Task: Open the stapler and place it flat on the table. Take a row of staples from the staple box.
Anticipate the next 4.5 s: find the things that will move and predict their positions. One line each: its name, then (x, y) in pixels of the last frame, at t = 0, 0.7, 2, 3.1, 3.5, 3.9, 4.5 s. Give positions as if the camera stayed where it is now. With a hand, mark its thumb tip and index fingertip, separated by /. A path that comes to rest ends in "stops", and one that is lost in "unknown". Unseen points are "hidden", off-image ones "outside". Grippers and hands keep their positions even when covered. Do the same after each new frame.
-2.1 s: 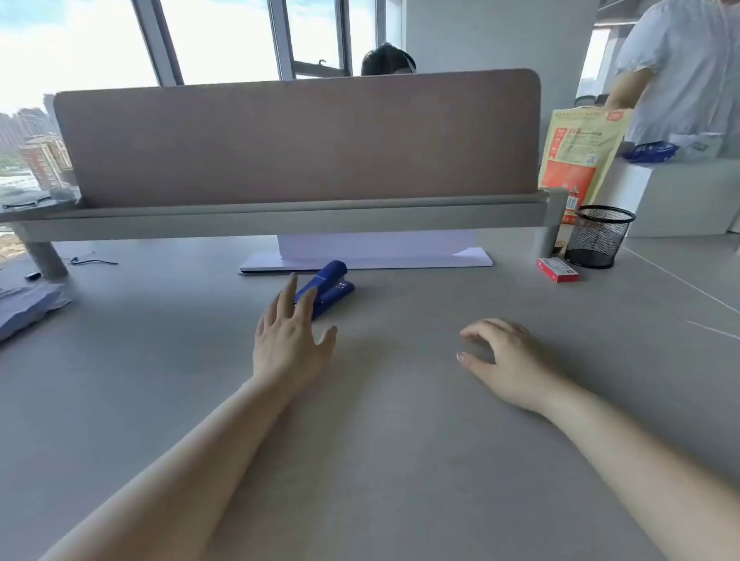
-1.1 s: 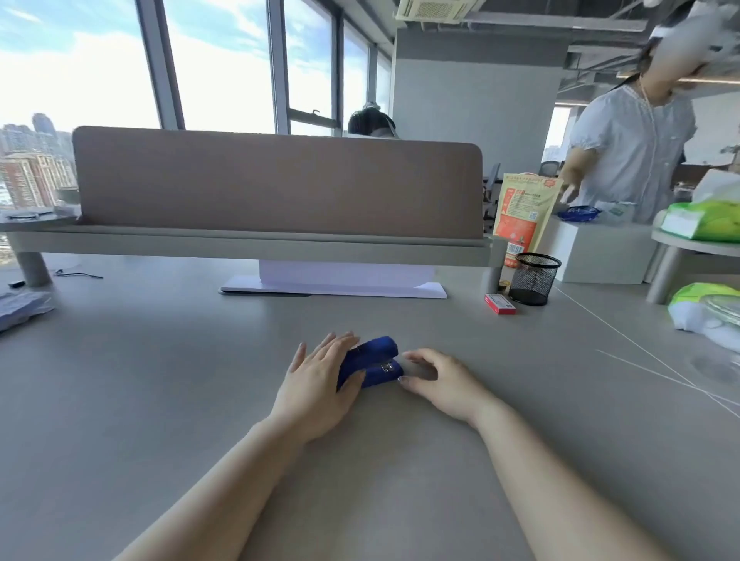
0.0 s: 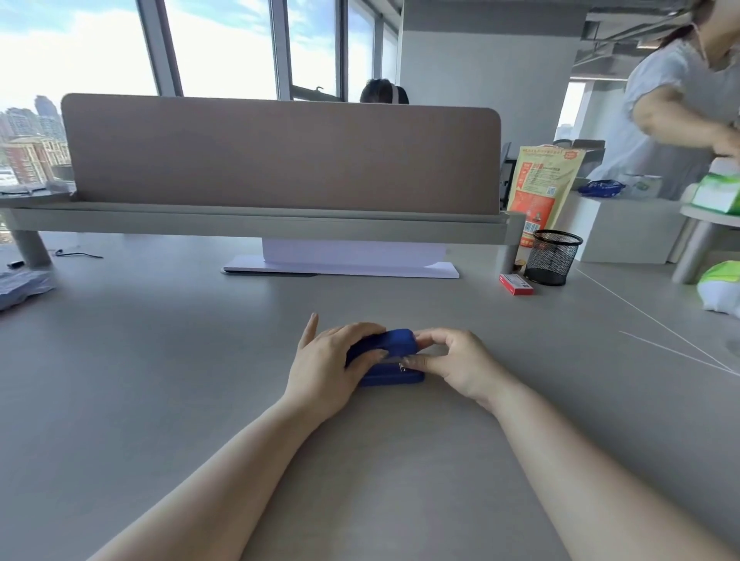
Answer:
blue stapler: (382, 357) (373, 355) (357, 346) stops
red and white staple box: (516, 283) (516, 283) (516, 283) (525, 298) (563, 366) (564, 387) (566, 389)
left hand: (381, 344)/(383, 325) (313, 321)/(298, 274) (509, 407)/(492, 353) (546, 363)/(525, 340) (539, 389)/(528, 353) (564, 420)/(546, 361) (573, 420)/(552, 370)
right hand: (401, 359)/(403, 349) (419, 343)/(423, 340) (545, 354)/(558, 338) (523, 310)/(520, 296) (574, 393)/(556, 365) (579, 412)/(568, 388) (576, 409)/(582, 374)

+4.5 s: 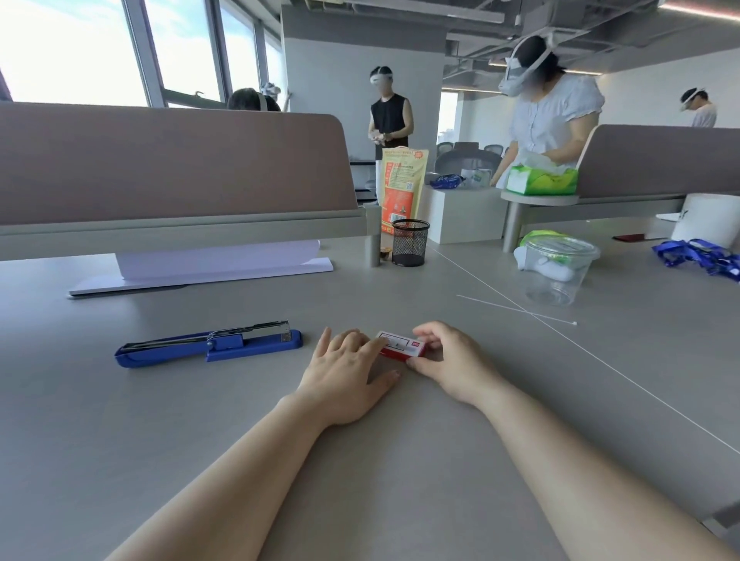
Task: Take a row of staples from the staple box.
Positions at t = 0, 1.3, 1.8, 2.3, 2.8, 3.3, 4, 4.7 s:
red and white staple box: (399, 346) (390, 358) (386, 355) stops
left hand: (399, 368)/(388, 332) (384, 365)/(381, 334) (380, 368)/(382, 334) (380, 367)/(381, 334) (380, 367)/(381, 334) (380, 361)/(378, 336) (377, 359)/(370, 344) (384, 359)/(374, 343)
right hand: (407, 360)/(413, 332) (435, 368)/(424, 344) (423, 365)/(419, 346) (421, 363)/(418, 342) (421, 363)/(425, 339) (435, 333)/(430, 326) (441, 334)/(433, 337) (423, 333)/(416, 337)

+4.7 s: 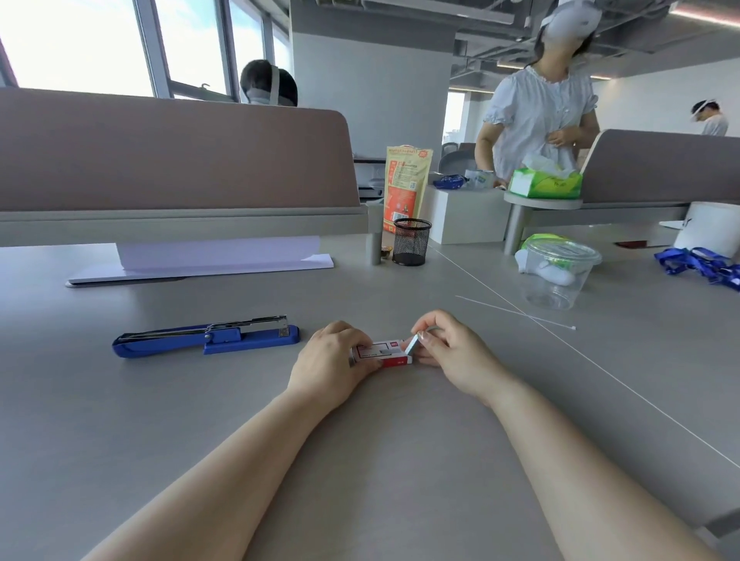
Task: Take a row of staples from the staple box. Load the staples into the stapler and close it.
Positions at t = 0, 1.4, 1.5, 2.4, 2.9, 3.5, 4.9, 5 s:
blue stapler: (214, 338) (212, 339) (212, 340) (211, 351) (211, 352) (210, 352) (240, 338) (241, 338)
silver row of staples: (413, 344) (283, 300) (280, 300) (257, 331) (256, 331) (260, 332) hidden hidden
left hand: (381, 358)/(372, 342) (201, 344)/(201, 318) (201, 345)/(199, 318) (202, 342)/(199, 329) (202, 341)/(199, 329) (196, 345)/(184, 320) (234, 354)/(240, 306) (236, 360)/(243, 311)
right hand: (421, 333)/(414, 337) (281, 304)/(284, 293) (286, 307)/(277, 294) (266, 325)/(248, 323) (264, 325)/(248, 323) (278, 335)/(269, 315) (313, 315)/(293, 307) (310, 319)/(287, 306)

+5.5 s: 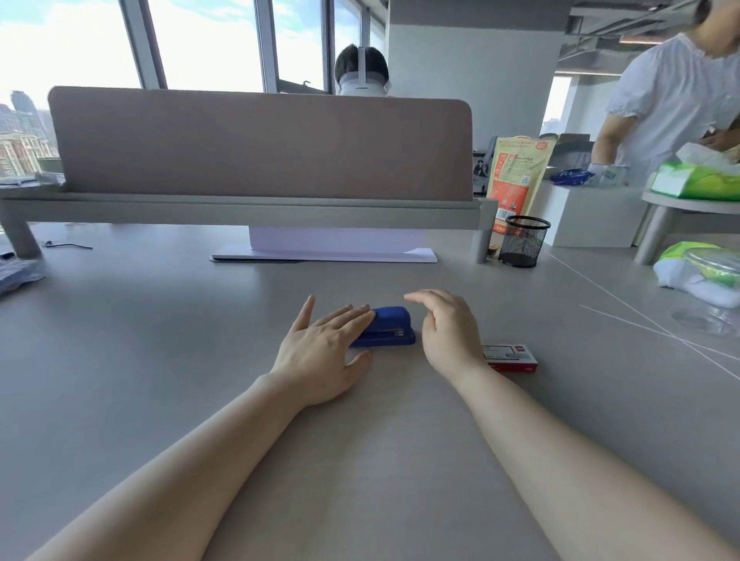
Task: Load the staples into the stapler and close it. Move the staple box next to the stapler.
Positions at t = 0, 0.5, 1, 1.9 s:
blue stapler: (375, 327) (377, 325) (374, 314) (376, 261)
red and white staple box: (506, 357) (506, 357) (480, 335) (421, 266)
left hand: (371, 347)/(375, 304) (388, 336)/(377, 290) (411, 340)/(390, 288) (396, 273)/(388, 241)
right hand: (438, 315)/(410, 295) (507, 340)/(484, 325) (487, 346)/(467, 332) (436, 276)/(421, 266)

